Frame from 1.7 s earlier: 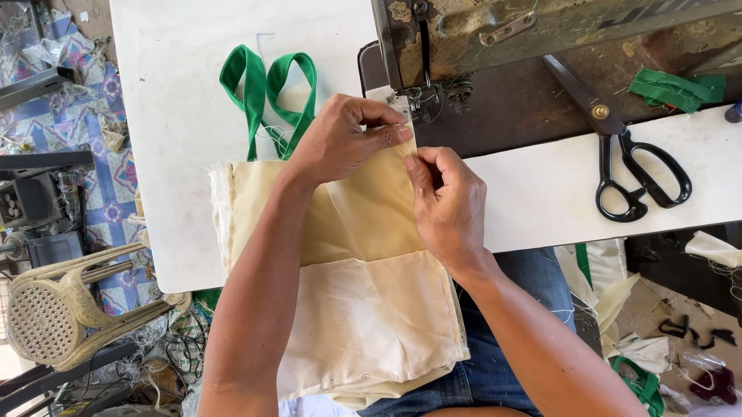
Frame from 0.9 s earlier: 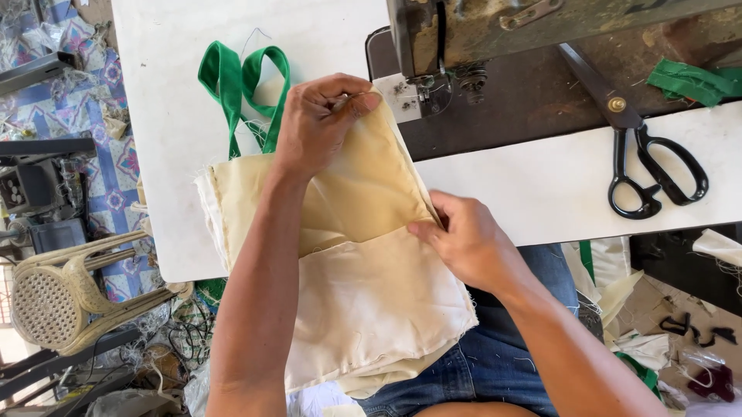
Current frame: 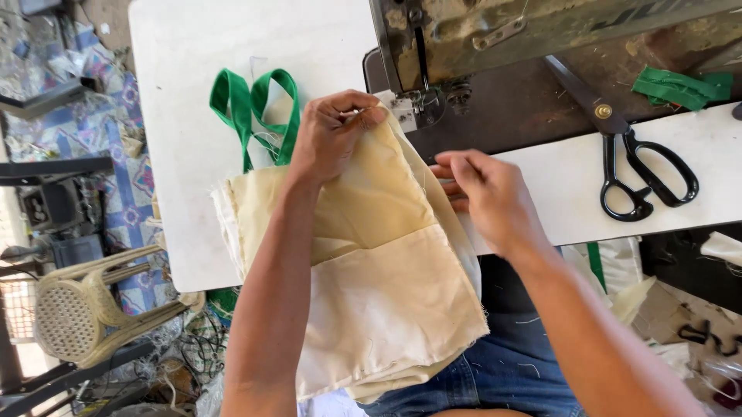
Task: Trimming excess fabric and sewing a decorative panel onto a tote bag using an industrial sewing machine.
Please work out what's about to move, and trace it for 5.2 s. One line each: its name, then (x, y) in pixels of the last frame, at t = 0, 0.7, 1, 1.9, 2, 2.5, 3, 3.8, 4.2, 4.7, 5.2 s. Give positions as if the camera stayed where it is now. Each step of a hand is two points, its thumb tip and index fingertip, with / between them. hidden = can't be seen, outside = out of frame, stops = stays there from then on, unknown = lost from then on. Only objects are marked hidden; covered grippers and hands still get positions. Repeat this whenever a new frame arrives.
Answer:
cream tote bag with green handles: (354, 249) (356, 251) (355, 252) (351, 249) (349, 248) (346, 242) (338, 238) (333, 236) (333, 237) (333, 241) (341, 245)
left hand: (383, 111)/(380, 104) (387, 110)/(387, 107) (387, 111)/(388, 107) (399, 117)/(396, 114) (398, 118)/(395, 114) (395, 116)/(403, 115) (396, 111)/(393, 117) (388, 100)/(380, 106) (384, 106)/(381, 106) (388, 112)/(385, 107) (388, 176)/(396, 130)
right hand: (450, 162)/(434, 167) (410, 162)/(408, 166) (414, 162)/(414, 171) (416, 165)/(416, 173) (415, 165)/(416, 170) (419, 158)/(422, 166) (418, 174)/(422, 166) (426, 173)/(413, 157) (434, 176)/(413, 158) (416, 181)/(417, 176) (406, 187)/(415, 176)

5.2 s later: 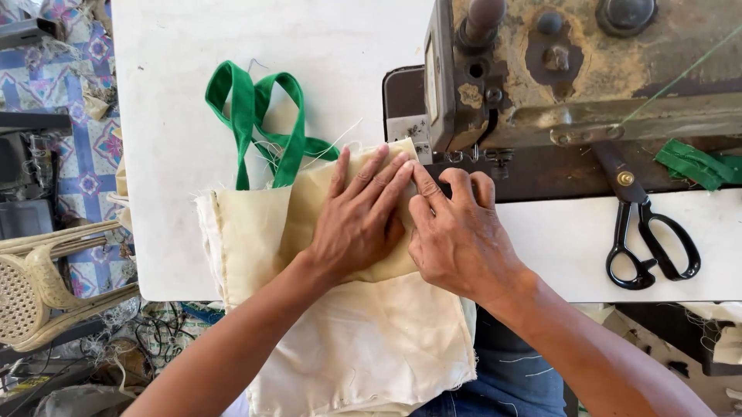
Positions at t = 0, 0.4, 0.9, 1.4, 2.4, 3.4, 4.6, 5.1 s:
left hand: (398, 211)/(415, 166) (415, 223)/(443, 181) (411, 207)/(440, 167) (409, 204)/(438, 167) (409, 201)/(438, 168) (411, 209)/(443, 173) (412, 200)/(442, 175) (413, 197)/(445, 173)
right hand: (418, 228)/(428, 217) (428, 251)/(444, 234) (423, 237)/(441, 219) (428, 238)/(445, 223) (422, 239)/(438, 219) (430, 239)/(448, 225) unknown

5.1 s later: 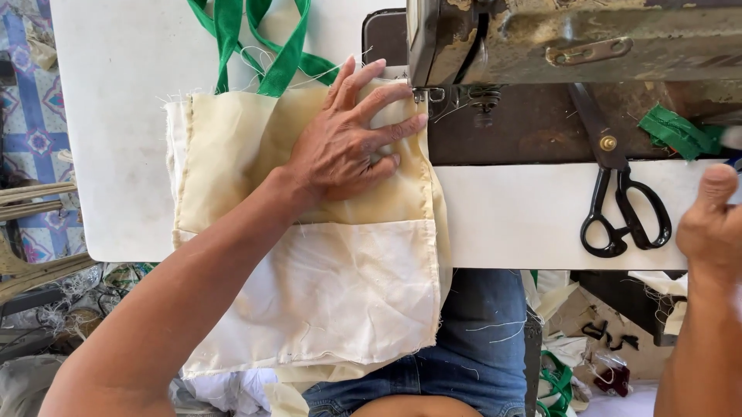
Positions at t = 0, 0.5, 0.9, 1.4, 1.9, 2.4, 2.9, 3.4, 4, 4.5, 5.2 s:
cream tote bag with green handles: (307, 225) (303, 220) (312, 224) (313, 222) (311, 224) (311, 222) (324, 220) (285, 228) (307, 228) (302, 225) (299, 221)
left hand: (391, 152)/(426, 126) (392, 155)/(426, 121) (405, 162)/(430, 107) (406, 175)/(431, 117) (406, 172)/(428, 116) (411, 169)/(426, 109) (348, 392)/(345, 399) (265, 368)/(278, 345) (335, 331)/(333, 285) (324, 368)/(342, 320) (398, 349)/(379, 312)

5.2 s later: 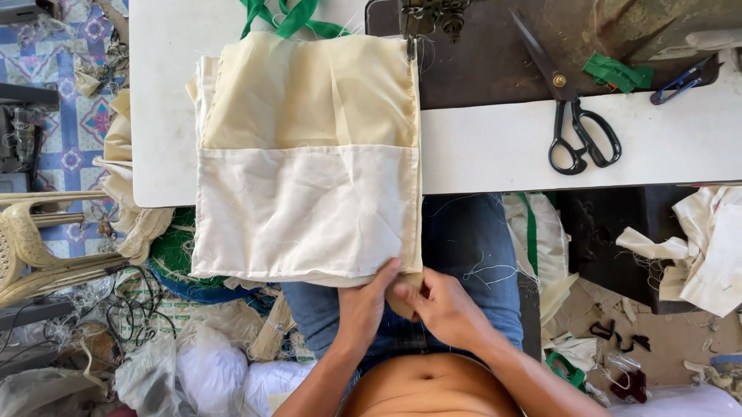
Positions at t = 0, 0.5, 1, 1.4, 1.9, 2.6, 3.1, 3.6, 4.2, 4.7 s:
left hand: (394, 260)/(378, 241) (394, 260)/(380, 246) (397, 260)/(396, 260) (398, 273)/(393, 261) (407, 268)/(399, 284) (403, 259)/(375, 238) (413, 262)/(400, 246) (412, 257)/(407, 255) (410, 263)/(407, 254) (413, 275)/(393, 232)

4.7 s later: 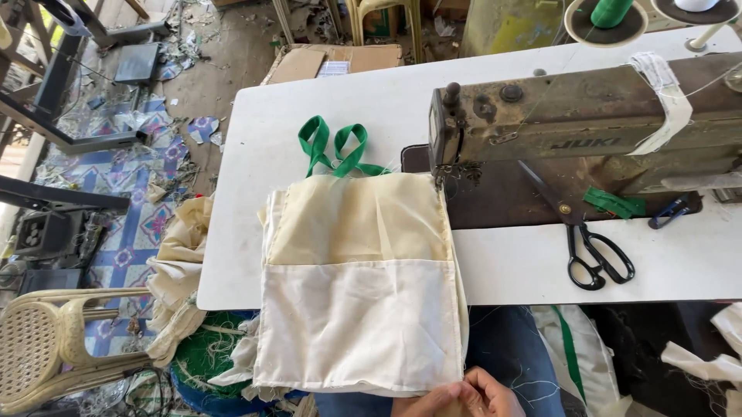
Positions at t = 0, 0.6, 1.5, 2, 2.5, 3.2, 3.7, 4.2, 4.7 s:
left hand: (453, 386)/(429, 339) (451, 368)/(435, 348) (450, 365)/(443, 366) (453, 359)/(451, 363) (459, 363)/(447, 357) (456, 363)/(443, 358) (452, 369)/(440, 359) (450, 373)/(428, 359) (452, 381)/(436, 366)
right hand: (453, 380)/(465, 400) (450, 378)/(463, 395) (453, 385)/(462, 379) (457, 377)/(461, 389) (456, 382)/(463, 400) (453, 384)/(459, 400) (459, 392)/(474, 377) (477, 387)/(472, 377) (458, 383)/(454, 391)

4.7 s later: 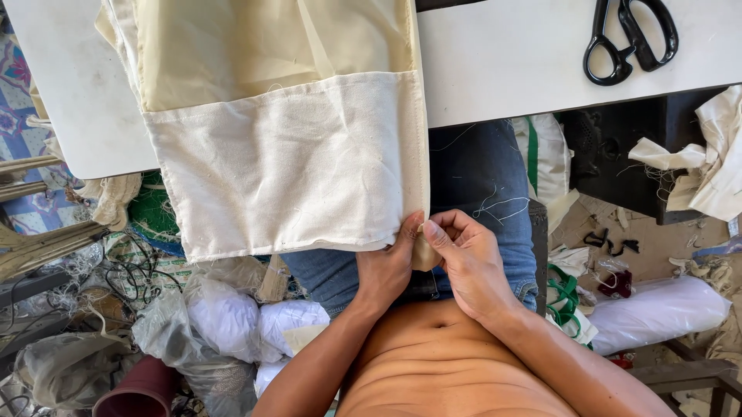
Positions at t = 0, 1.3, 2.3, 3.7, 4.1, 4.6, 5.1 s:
cream tote bag with green handles: (284, 90) (284, 93) (283, 88) (265, 85) (258, 85) (253, 78) (263, 76)
left hand: (422, 218)/(403, 204) (421, 217)/(393, 194) (423, 214)/(410, 214) (410, 234)/(385, 211) (407, 231)/(399, 220) (400, 231)/(407, 223) (404, 225)/(390, 194)
right hand: (428, 221)/(424, 228) (440, 227)/(434, 234) (430, 230)/(427, 239) (420, 53)/(420, 50) (392, 31)/(397, 22) (400, 74)/(366, 18) (414, 164)/(375, 169)

